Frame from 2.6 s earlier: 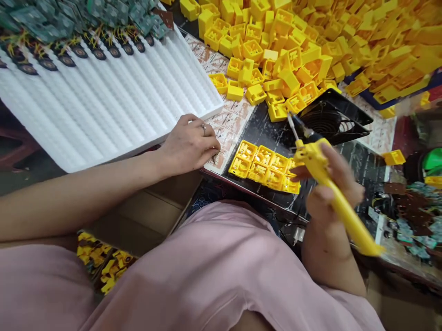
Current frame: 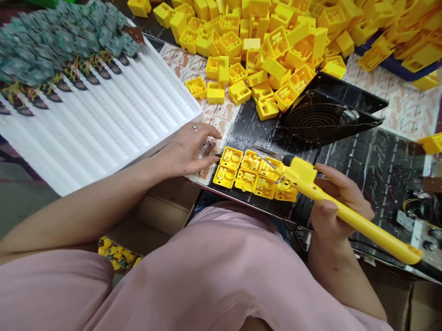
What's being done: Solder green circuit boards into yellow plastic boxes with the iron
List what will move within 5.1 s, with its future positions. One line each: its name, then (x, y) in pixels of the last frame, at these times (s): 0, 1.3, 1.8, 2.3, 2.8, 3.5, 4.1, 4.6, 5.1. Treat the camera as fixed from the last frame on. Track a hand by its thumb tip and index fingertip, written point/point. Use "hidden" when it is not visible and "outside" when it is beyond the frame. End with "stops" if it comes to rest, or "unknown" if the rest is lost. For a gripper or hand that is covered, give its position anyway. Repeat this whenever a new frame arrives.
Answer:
yellow soldering iron: (303, 177) (258, 184) (280, 182) (310, 174) (307, 171) (302, 164) (273, 158) (285, 166) (346, 211)
green and brown circuit board: hidden hidden hidden (112, 22) (134, 35) (165, 98) (235, 210) (234, 219) hidden
left hand: (218, 155)/(221, 141) (220, 158)/(216, 160) (222, 157)/(217, 160) (223, 162)/(222, 161) (144, 52)/(143, 41) (172, 99)/(179, 89) (234, 193)/(244, 179) (237, 184)/(236, 179) (213, 170)/(213, 174)
right hand: (316, 200)/(314, 168) (257, 197)/(269, 201) (273, 194)/(283, 198) (318, 193)/(336, 163) unknown

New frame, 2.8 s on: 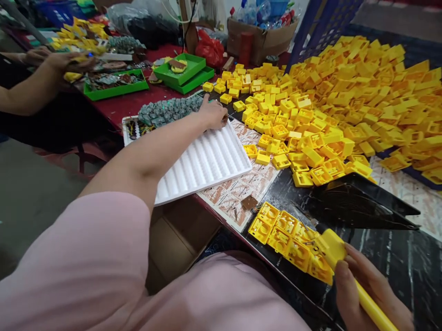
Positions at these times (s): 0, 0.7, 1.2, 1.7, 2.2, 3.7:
yellow soldering iron: (350, 251) (347, 244) (325, 231) (334, 241) (403, 313) (325, 268)
green and brown circuit board: (225, 118) (252, 166) (300, 263) (307, 267) hidden hidden
left hand: (224, 124)/(225, 118) (247, 163)/(249, 156) (282, 250)/(286, 239) (299, 246)/(288, 239) (251, 218)/(248, 221) (258, 216)/(252, 217)

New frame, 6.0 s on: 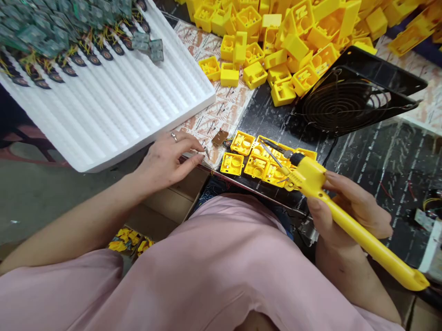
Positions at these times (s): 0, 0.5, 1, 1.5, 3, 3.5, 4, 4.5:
yellow soldering iron: hidden (318, 175) (324, 166) (312, 162) (352, 133) (350, 141) (326, 143) (362, 166)
yellow plastic box: (256, 167) (256, 167) (256, 167) (247, 167) (246, 164) stops
yellow plastic box: (264, 148) (264, 148) (264, 148) (254, 143) (261, 142) stops
green and brown circuit board: (207, 154) (214, 143) (208, 135) (202, 127) (202, 127) (202, 127) (202, 127) hidden
green and brown circuit board: (141, 42) (141, 42) (141, 42) (141, 42) (275, 154) (277, 156) (266, 160) hidden
left hand: (201, 154)/(201, 154) (213, 144)/(217, 144) (242, 184)/(264, 151) (251, 177)/(265, 143) (270, 147)/(271, 137) (282, 135)/(270, 131) (290, 139)/(282, 137) (235, 136)/(239, 140)

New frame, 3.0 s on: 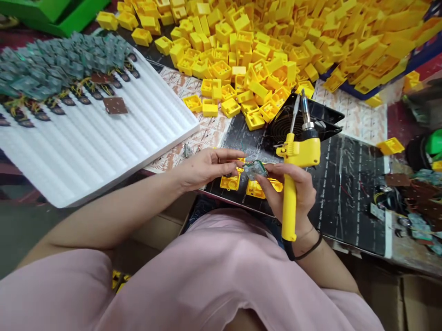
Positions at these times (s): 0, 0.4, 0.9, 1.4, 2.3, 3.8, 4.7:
yellow soldering iron: (300, 154) (300, 159) (286, 161) (310, 177) (247, 142) (309, 168) (262, 181)
green and brown circuit board: (254, 170) (256, 173) (247, 176) hidden hidden hidden hidden
left hand: (245, 167)/(248, 157) (251, 159)/(244, 154) (259, 160)/(255, 158) (219, 158)/(223, 161) (206, 158)/(211, 160) (227, 159)/(225, 161) (231, 157)/(225, 161)
right hand: (257, 177)/(272, 168) (255, 181)/(275, 170) (247, 184)/(261, 174) (310, 207)/(331, 162) (243, 166)/(236, 159) (317, 200)/(332, 149) (259, 190)/(273, 195)

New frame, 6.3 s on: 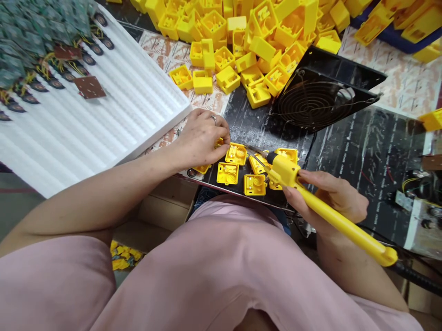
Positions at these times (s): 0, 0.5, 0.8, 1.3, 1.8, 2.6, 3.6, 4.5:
yellow soldering iron: (284, 172) (267, 171) (281, 170) (281, 167) (292, 167) (272, 177) (331, 164) (288, 156)
left hand: (226, 144)/(223, 148) (229, 144)/(225, 148) (230, 145)/(225, 148) (228, 146)/(226, 146) (224, 140)/(222, 150) (225, 151)/(220, 155) (225, 152)/(221, 154) (225, 181)/(227, 178)
right hand: (278, 187)/(295, 176) (266, 184)/(279, 192) (275, 183)/(295, 189) (277, 182)/(303, 155) (286, 179)/(309, 160) (270, 189)/(286, 192) (290, 204)/(311, 163) (262, 201)/(267, 176)

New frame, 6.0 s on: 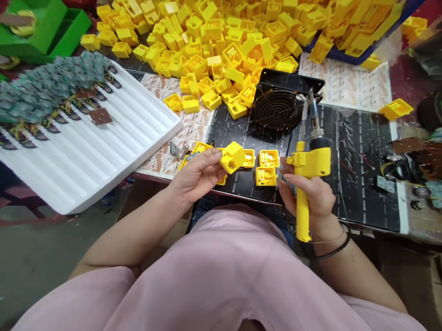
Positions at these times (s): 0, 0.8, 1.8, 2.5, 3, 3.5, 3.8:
yellow soldering iron: (310, 163) (278, 152) (260, 145) (240, 123) (250, 146) (289, 151) (283, 175)
yellow plastic box: (233, 157) (244, 184) stops
green and brown circuit board: (284, 169) hidden (208, 166) (208, 166) hidden hidden hidden
green and brown circuit board: (100, 117) (100, 117) (70, 117) (201, 150) (206, 164) hidden hidden
left hand: (225, 155)/(219, 154) (233, 190)/(239, 156) (81, 98)/(69, 100) (188, 152)/(191, 160) (205, 142)/(224, 150) (207, 165)/(209, 168) (211, 166)/(211, 170)
right hand: (279, 180)/(282, 180) (261, 192)/(260, 168) (254, 167)/(244, 147) (222, 160)/(205, 151) (232, 176)/(213, 165) (290, 181)/(308, 132) (294, 176)/(294, 155)

